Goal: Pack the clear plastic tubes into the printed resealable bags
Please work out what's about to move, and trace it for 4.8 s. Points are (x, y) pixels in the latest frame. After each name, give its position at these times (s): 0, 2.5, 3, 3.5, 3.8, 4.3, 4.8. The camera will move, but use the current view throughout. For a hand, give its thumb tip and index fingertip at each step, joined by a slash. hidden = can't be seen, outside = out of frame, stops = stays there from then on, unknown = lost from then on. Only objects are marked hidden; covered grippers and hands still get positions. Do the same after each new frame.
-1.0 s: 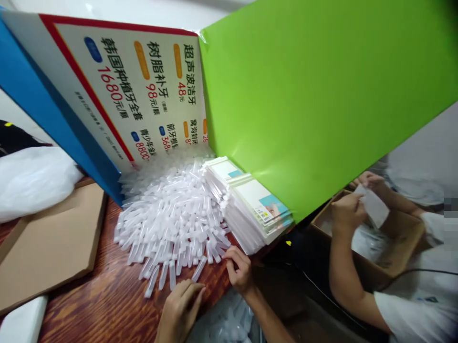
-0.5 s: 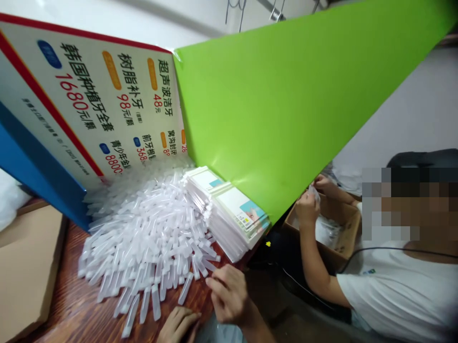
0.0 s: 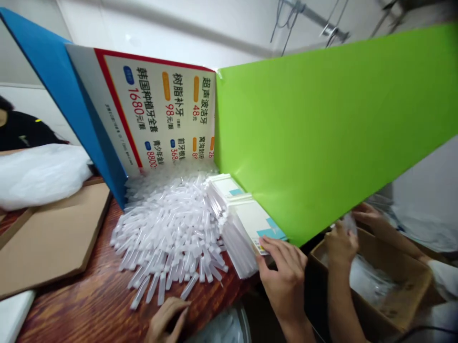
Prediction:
printed resealable bag: (258, 226) outside (177, 340) (160, 334) (175, 340) (175, 336) (176, 332)
clear plastic tube: (189, 287) (189, 287) (189, 287) (187, 274) (181, 307) hidden hidden
right hand: (262, 248)/(260, 242) outside (216, 280)/(212, 267) (185, 280)/(186, 277) (184, 293)/(188, 290) (199, 284)/(198, 287) (200, 278)/(202, 261)

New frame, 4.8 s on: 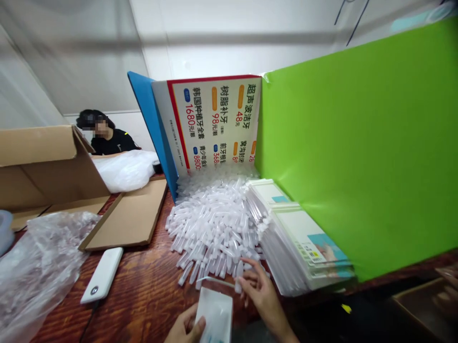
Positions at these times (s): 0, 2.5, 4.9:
printed resealable bag: (214, 315) (221, 274) hidden
left hand: (207, 317)/(218, 310) (179, 188)/(174, 181) unknown
right hand: (238, 275)/(240, 259) (244, 265)/(240, 267) (424, 249)/(419, 246)

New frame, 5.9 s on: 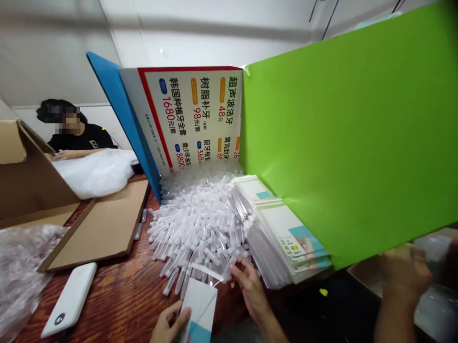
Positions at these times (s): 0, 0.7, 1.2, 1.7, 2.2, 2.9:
printed resealable bag: (199, 311) outside outside outside outside outside
clear plastic tube: (230, 268) (218, 297) hidden hidden hidden hidden
clear plastic tube: hidden hidden hidden (212, 277) (206, 332) hidden
left hand: (192, 308)/(193, 318) (195, 333)/outside outside outside outside outside/(189, 342)
right hand: (231, 265)/(232, 263) (223, 291)/(229, 286) (210, 306)/(212, 309) (217, 286)/(212, 273) outside (209, 339)/(203, 331)

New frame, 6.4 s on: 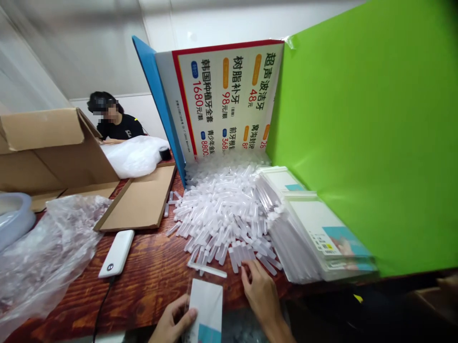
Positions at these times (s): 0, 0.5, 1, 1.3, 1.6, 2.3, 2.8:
printed resealable bag: (205, 311) (204, 308) (207, 312) (215, 334) outside (207, 323) outside
clear plastic tube: (233, 260) (233, 260) (231, 258) (227, 301) (223, 323) hidden hidden
clear plastic tube: hidden hidden hidden hidden hidden (237, 252) (223, 326)
left hand: (194, 308)/(199, 310) (195, 302)/(198, 309) (199, 304)/(203, 312) (208, 323)/(208, 335) (210, 330)/(214, 342) (202, 312)/(208, 299) (215, 338)/(222, 322)
right hand: (244, 268)/(240, 267) (236, 262)/(237, 261) (234, 272)/(224, 261) (239, 307)/(233, 302) (229, 329)/(229, 318) (239, 258)/(237, 254) (229, 314)/(228, 309)

